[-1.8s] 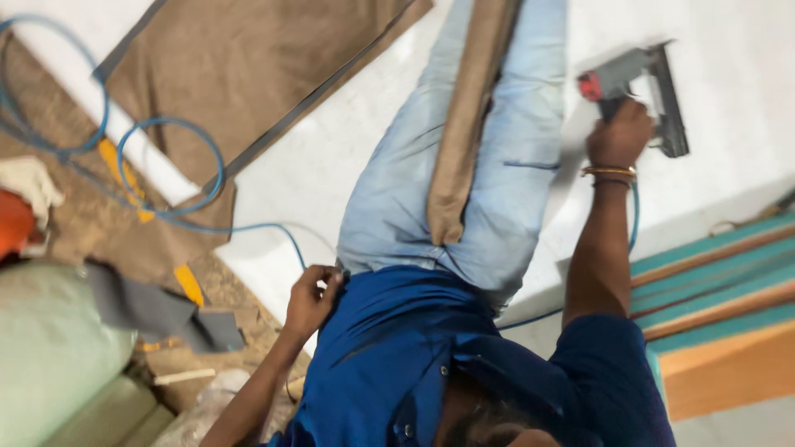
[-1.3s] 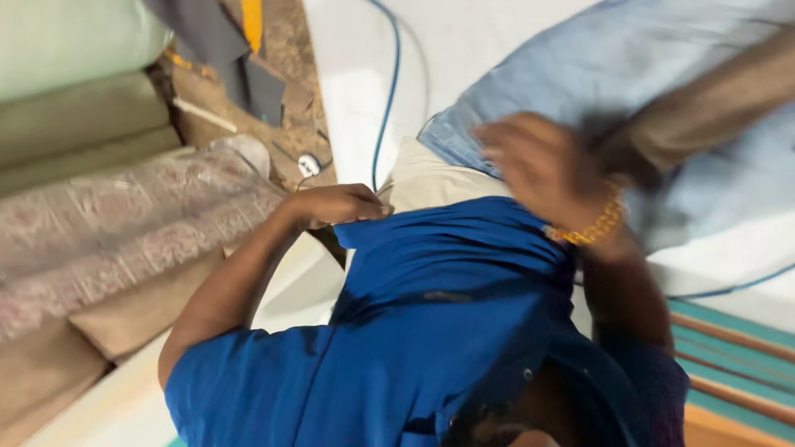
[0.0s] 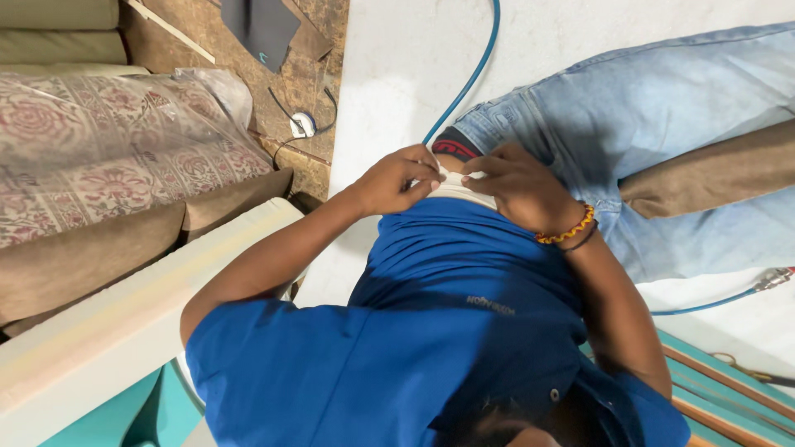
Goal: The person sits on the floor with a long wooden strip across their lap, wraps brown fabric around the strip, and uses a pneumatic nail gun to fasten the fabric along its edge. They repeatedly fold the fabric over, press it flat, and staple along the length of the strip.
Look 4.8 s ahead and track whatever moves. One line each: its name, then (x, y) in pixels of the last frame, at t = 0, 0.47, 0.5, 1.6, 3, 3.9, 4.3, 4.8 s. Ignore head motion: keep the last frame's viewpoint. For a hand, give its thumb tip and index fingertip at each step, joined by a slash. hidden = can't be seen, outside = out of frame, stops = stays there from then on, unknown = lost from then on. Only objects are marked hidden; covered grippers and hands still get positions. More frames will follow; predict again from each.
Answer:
wooden strip wrapped in brown fabric: (743, 161) (743, 161) (743, 161) (743, 161) (743, 161) (743, 161) (743, 161) outside
left hand: (434, 186)/(440, 180) (435, 171)/(430, 174) (436, 169)/(432, 170) (437, 176)/(451, 140) (431, 175)/(434, 169) (435, 103)/(434, 96) (454, 109)/(446, 111) (791, 117)/outside
right hand: (493, 191)/(466, 187) (491, 194)/(466, 192) (490, 194)/(466, 193) (480, 198)/(465, 189) (492, 192)/(468, 183) (481, 143)/(467, 138) (597, 172)/(594, 162) outside

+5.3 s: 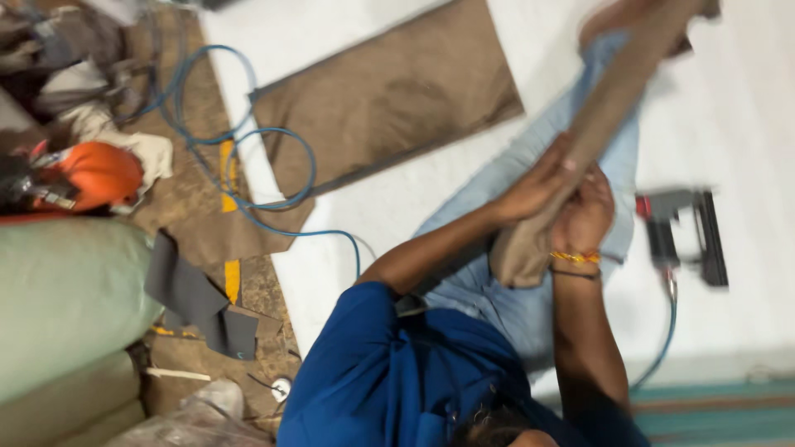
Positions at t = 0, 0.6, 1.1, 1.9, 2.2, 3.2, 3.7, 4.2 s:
wooden strip wrapped in brown fabric: (605, 118) (589, 109) (536, 136) (487, 171) (484, 186) (501, 200) (524, 169) (529, 161)
left hand: (574, 163)/(571, 130) (523, 273)/(506, 201) (495, 267)/(477, 208) (465, 298)/(458, 242) (471, 308)/(464, 246) (454, 318)/(441, 241) (433, 192)/(477, 190) (479, 191)/(496, 166)
right hand: (585, 178)/(583, 159) (584, 167)/(573, 167) (521, 210)/(529, 194) (485, 255)/(492, 236) (485, 261)/(497, 242) (479, 267)/(495, 246) (470, 255)/(496, 226) (479, 255)/(510, 203)

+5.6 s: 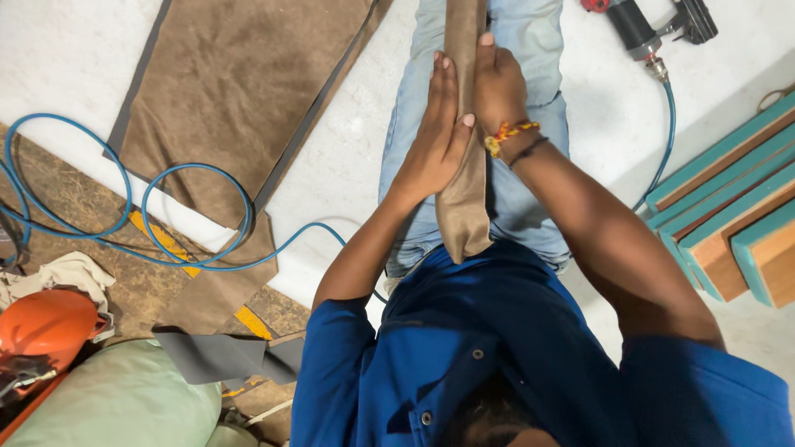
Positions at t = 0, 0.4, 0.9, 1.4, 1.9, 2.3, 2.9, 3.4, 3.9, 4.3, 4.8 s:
grey and red pneumatic nail gun: (652, 17) (652, 17) (652, 17) (652, 17) (652, 17) (652, 17) (652, 17) outside (569, 31) (523, 48) (520, 72)
wooden strip wrapped in brown fabric: (466, 68) (450, 71) (454, 91) (449, 49) (452, 69) (452, 70) (442, 75) (454, 55) (454, 66) (452, 76) (453, 72)
left hand: (469, 117)/(448, 62) (439, 19)/outside (463, 79)/(463, 39) outside (448, 57)/(429, 7) (438, 67)/(412, 3) (438, 80)/(396, 12) (451, 73)/(406, 5) (457, 75)/outside (456, 80)/(409, 4) (456, 89)/(407, 4)
right hand: (487, 35)/(479, 69) (468, 47)/(465, 70) (469, 66)/(466, 82) (462, 58)/(459, 75) (457, 72)/(453, 81) (620, 8)/(619, 10) (488, 78)/(465, 62) (602, 40)/(631, 16) (579, 75)/(576, 56) (541, 91)/(533, 74) (534, 108)/(519, 86)

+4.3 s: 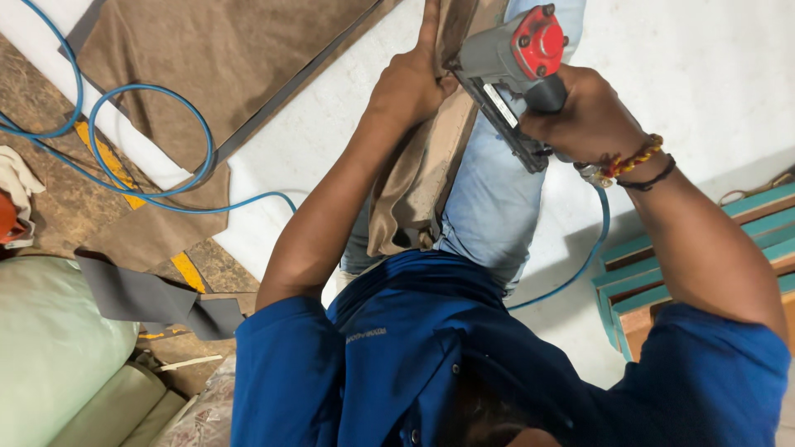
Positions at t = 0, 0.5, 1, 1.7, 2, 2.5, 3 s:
grey and red pneumatic nail gun: (512, 77) (499, 102) (655, 101) (595, 171) stops
wooden strip wrapped in brown fabric: (450, 81) (452, 77) (455, 71) (455, 123) (461, 135) (466, 148) (448, 126)
left hand: (453, 86)/outside (451, 95)/outside (391, 98)/(423, 73) (418, 157)/(429, 112) (420, 149)/(435, 107) (463, 205)/(452, 153) (431, 115)/(438, 74)
right hand: (526, 125)/(523, 104) (514, 139)/(506, 113) (617, 128)/(645, 105) (476, 98)/(472, 123) (493, 113)/(490, 130) (496, 123)/(491, 137) (472, 123)/(466, 135)

